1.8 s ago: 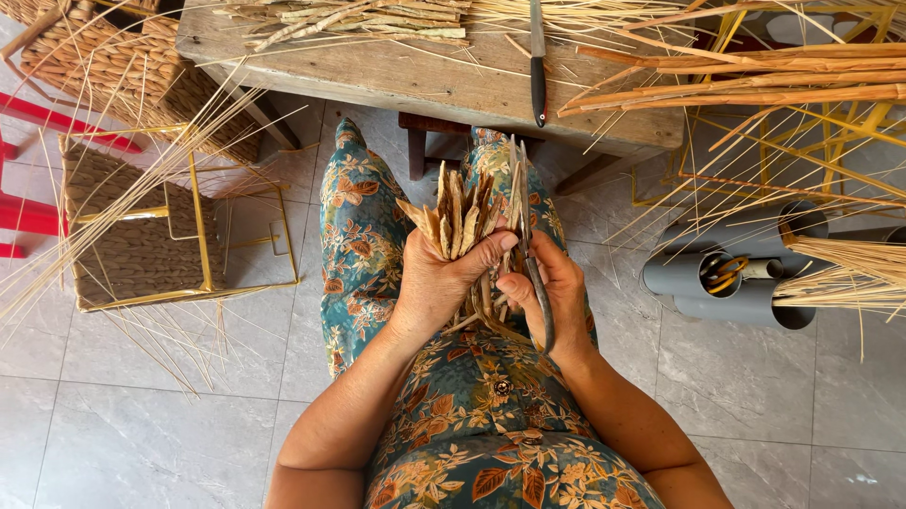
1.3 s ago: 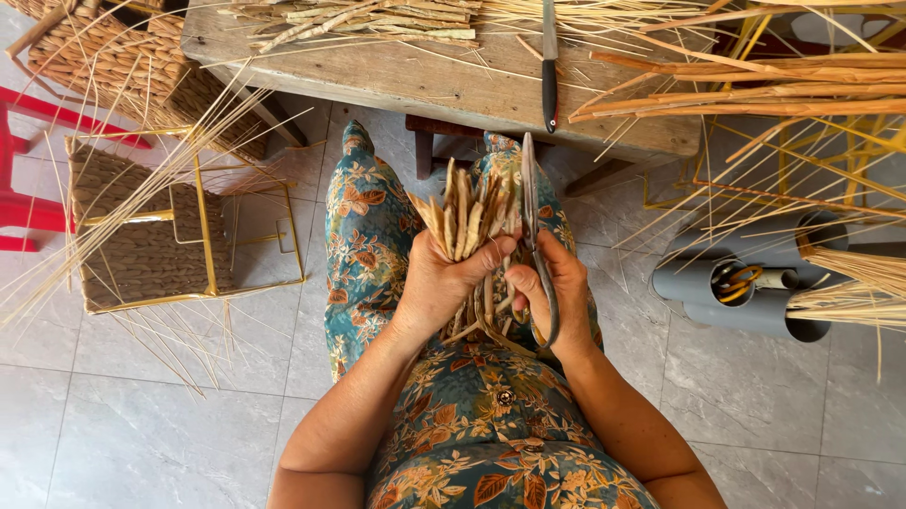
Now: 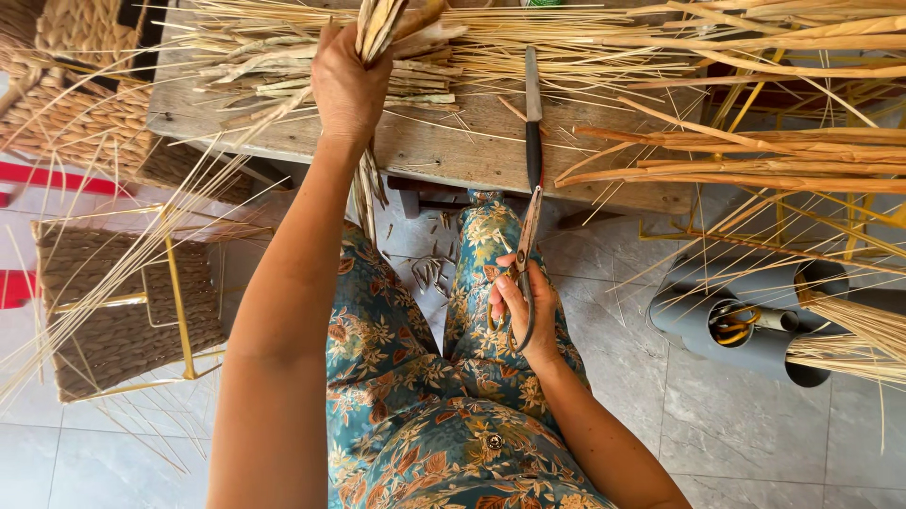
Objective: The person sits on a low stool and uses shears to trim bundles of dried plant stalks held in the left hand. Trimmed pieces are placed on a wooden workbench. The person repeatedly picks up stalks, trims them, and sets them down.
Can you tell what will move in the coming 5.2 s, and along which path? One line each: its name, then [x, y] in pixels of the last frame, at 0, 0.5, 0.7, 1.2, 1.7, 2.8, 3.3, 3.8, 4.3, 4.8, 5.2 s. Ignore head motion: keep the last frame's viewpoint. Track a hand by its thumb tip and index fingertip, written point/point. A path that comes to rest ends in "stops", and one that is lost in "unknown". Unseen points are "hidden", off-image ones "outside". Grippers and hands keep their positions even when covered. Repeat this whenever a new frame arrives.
large metal shears: [522, 263] [520, 274] [523, 276] [552, 304] [520, 350] [554, 330] [536, 356] [521, 352] [520, 337] [531, 296] [530, 268]
bundle of dried stalks: [368, 85] [358, 91] [383, 98] [457, 282] [455, 334] [452, 359] [449, 346] [448, 350] [450, 350] [388, 293] [366, 143]
left hand: [382, 51]/[373, 44] [386, 48]/[372, 52] [437, 57]/[401, 75] [499, 257]/[500, 247] [496, 315]/[496, 309] [489, 354]/[496, 332] [486, 330]/[481, 309] [490, 330]/[486, 309] [494, 332]/[488, 311] [407, 254]/[402, 233] [382, 91]/[377, 97]
right hand: [502, 277]/[499, 262] [496, 288]/[494, 272] [498, 292]/[497, 272] [519, 342]/[539, 278] [484, 385]/[520, 307] [526, 385]/[525, 319] [515, 403]/[510, 324] [492, 394]/[501, 320] [491, 384]/[509, 316] [513, 319]/[506, 289] [515, 282]/[507, 264]

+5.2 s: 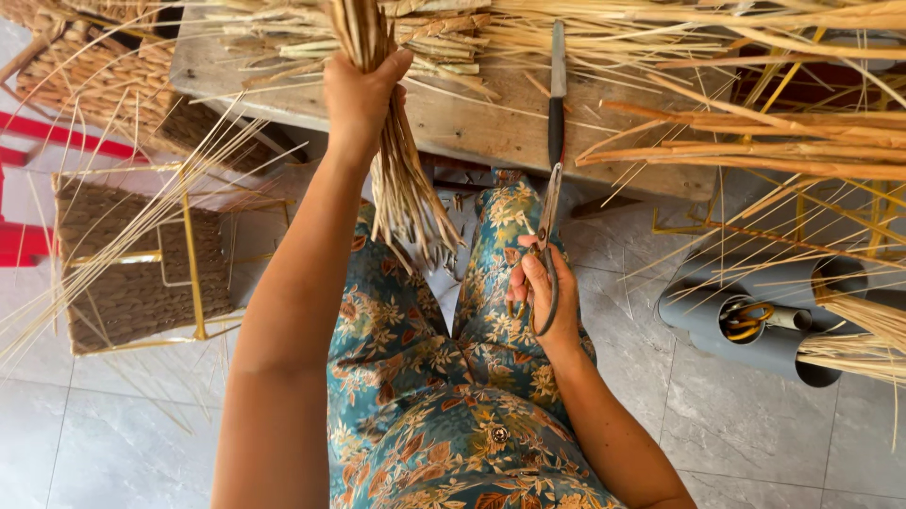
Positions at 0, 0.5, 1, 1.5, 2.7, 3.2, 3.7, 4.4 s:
large metal shears: [544, 246] [538, 239] [553, 249] [672, 276] [518, 330] [513, 330] [523, 329] [558, 308]
bundle of dried stalks: [385, 113] [403, 60] [448, 156] [495, 337] [448, 326] [448, 331] [455, 341] [455, 340]
left hand: [404, 60]/[398, 67] [412, 38]/[394, 31] [484, 145]/[467, 88] [533, 338]/[522, 308] [487, 310]/[480, 296] [493, 321]/[484, 306] [502, 336]/[496, 314] [501, 336]/[504, 321]
right hand: [527, 259]/[520, 241] [522, 256]/[516, 238] [523, 268]/[528, 241] [582, 288]/[637, 253] [483, 374]/[516, 298] [477, 366]/[511, 304] [485, 364]/[518, 306] [510, 356]/[525, 296]

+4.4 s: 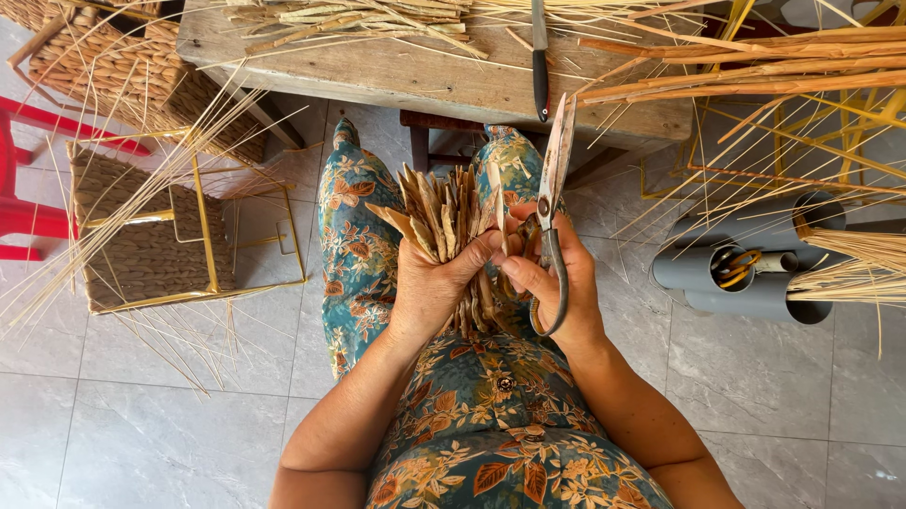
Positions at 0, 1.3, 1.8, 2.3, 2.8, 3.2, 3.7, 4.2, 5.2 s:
large metal shears: [548, 212] [514, 243] [529, 232] [542, 185] [537, 176] [535, 175] [602, 156] [581, 175] [513, 228]
bundle of dried stalks: [453, 246] [442, 239] [432, 227] [318, 41] [378, 64] outside [444, 204] [475, 227] [450, 231]
left hand: [496, 237]/[498, 226] [482, 227]/[481, 217] [465, 212]/[452, 179] [361, 6]/outside [437, 39]/[443, 28] outside [492, 203]/[497, 177] [510, 227]/[498, 183] [490, 217]/[488, 210]
right hand: [506, 261]/[517, 206] [499, 289]/[504, 233] [511, 266]/[506, 233] [529, 199]/[521, 185] [526, 187]/[515, 176] [524, 191]/[514, 179] [542, 201]/[574, 148] [527, 207]/[558, 163] [481, 262]/[519, 201]

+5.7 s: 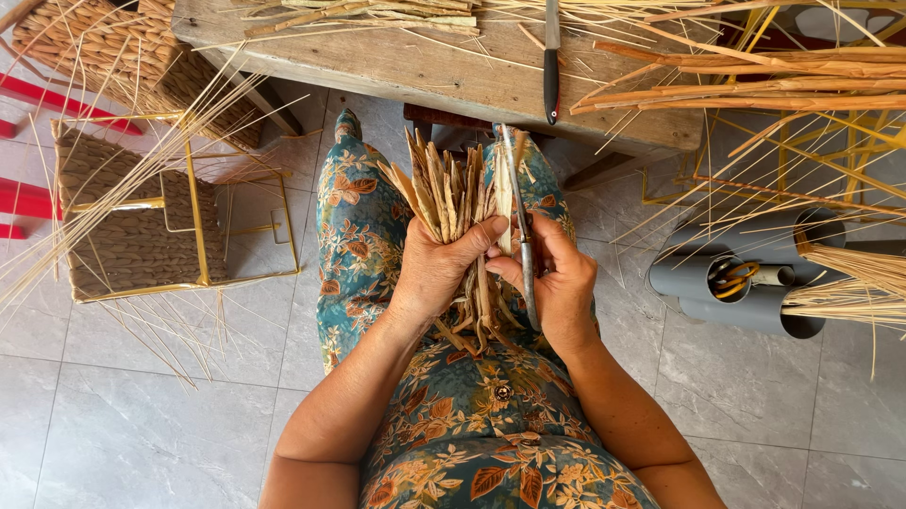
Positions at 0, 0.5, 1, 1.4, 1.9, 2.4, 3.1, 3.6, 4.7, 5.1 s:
large metal shears: [524, 232] [545, 215] [534, 211] [526, 228] [548, 214] [524, 236] [521, 232] [551, 193] [533, 182] [533, 186]
bundle of dried stalks: [459, 235] [459, 237] [451, 231] [445, 225] [446, 230] [449, 230] [454, 234] [379, 132] [374, 14] [370, 22]
left hand: [497, 223]/[496, 214] [496, 238]/[501, 218] [482, 211]/[495, 208] [473, 199]/[485, 196] [485, 218]/[484, 201] [484, 221]/[479, 207] [491, 228]/[485, 214] [382, 82]/[389, 77] outside outside
right hand: [489, 262]/[516, 208] [533, 267]/[510, 221] [515, 250]/[509, 210] [487, 275]/[500, 221] [505, 245]/[530, 202] [501, 273]/[503, 214] [496, 267]/[503, 219] [535, 202]/[527, 190] [514, 193]/[509, 182] [513, 200]/[508, 187]

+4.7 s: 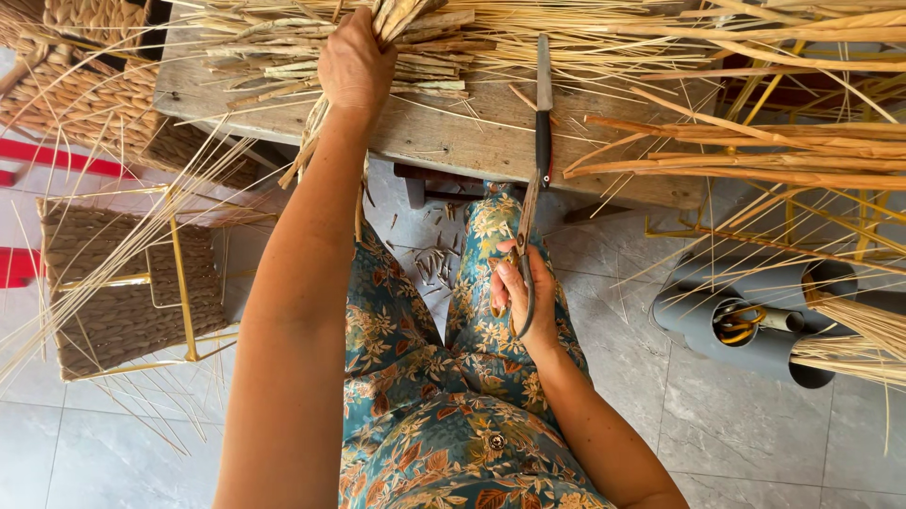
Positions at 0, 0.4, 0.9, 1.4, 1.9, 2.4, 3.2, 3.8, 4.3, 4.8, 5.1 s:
large metal shears: [522, 252] [522, 257] [522, 238] [586, 218] [548, 258] [573, 327] [534, 350] [560, 340] [560, 331] [541, 362] [540, 360]
bundle of dried stalks: [357, 71] [355, 74] [403, 89] [436, 268] [439, 316] [447, 341] [460, 354] [465, 361] stops
left hand: [385, 46]/[371, 41] [372, 44]/[372, 38] [398, 94]/[386, 24] [477, 271]/[473, 243] [480, 313]/[472, 270] [489, 325]/[488, 304] [508, 343]/[500, 325] [513, 355]/[505, 332] stops
right hand: [502, 265]/[498, 250] [501, 273]/[497, 256] [494, 263]/[496, 244] [536, 237]/[547, 197] [498, 289]/[520, 239] [532, 363]/[549, 299] [496, 385]/[524, 324] [517, 376]/[539, 321] [538, 384]/[527, 322] [517, 409]/[515, 328] [515, 406]/[517, 339]

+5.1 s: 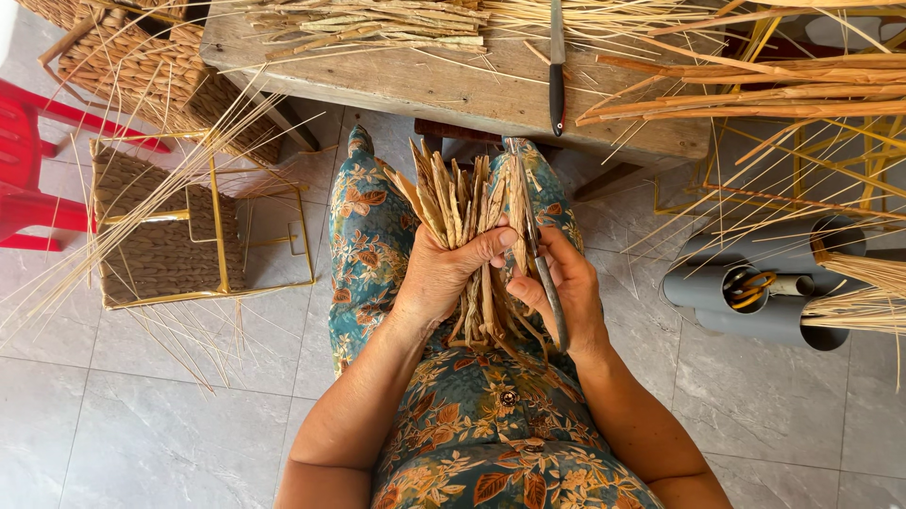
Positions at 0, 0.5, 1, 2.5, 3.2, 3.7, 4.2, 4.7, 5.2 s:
large metal shears: [535, 246] [553, 229] [554, 203] [544, 202] [644, 164] [559, 228] [530, 239] [532, 239] [557, 230]
bundle of dried stalks: [467, 243] [450, 230] [371, 90] [399, 65] [484, 240] [467, 236] [465, 242] stops
left hand: [506, 236]/[504, 223] [474, 215]/[470, 197] [392, 7]/[373, 3] [435, 13]/outside [528, 234]/[524, 206] [503, 217]/[496, 201] [505, 221]/[499, 203] [504, 227]/[497, 211] [507, 232]/[500, 219]
right hand: [511, 284]/[514, 233] [533, 257]/[527, 226] [541, 213]/[531, 202] [523, 211]/[519, 198] [570, 190]/[616, 146] [512, 263]/[557, 197] [492, 273]/[536, 210] [495, 275]/[528, 214] [516, 264]/[535, 218]

